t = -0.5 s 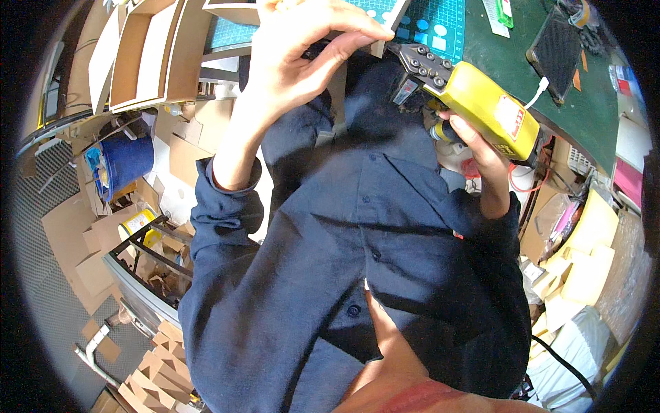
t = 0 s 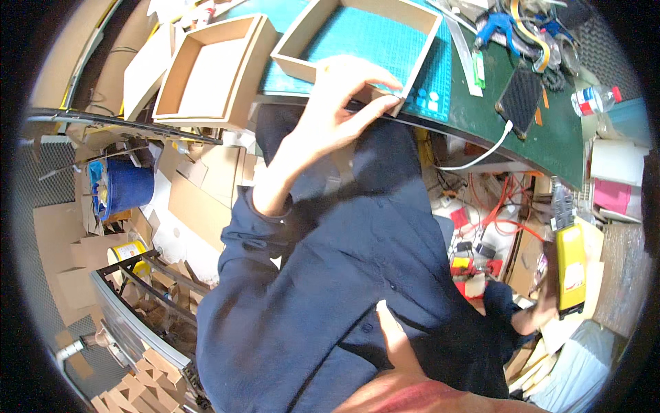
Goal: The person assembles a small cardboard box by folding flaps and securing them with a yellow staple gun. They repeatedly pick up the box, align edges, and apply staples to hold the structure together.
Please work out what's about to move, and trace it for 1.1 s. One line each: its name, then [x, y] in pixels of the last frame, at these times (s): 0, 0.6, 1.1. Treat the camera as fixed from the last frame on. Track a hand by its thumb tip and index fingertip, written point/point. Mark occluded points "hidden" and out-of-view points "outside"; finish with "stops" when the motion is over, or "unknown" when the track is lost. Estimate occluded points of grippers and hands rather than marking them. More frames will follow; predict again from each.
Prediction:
yellow staple gun: [569, 258] [569, 148] [565, 141]
left hand: [389, 102]/[394, 87] [297, 133]/[295, 143] [282, 94]/[274, 74]
right hand: [538, 257]/[558, 238] [573, 158]/[578, 138] [570, 159]/[583, 139]

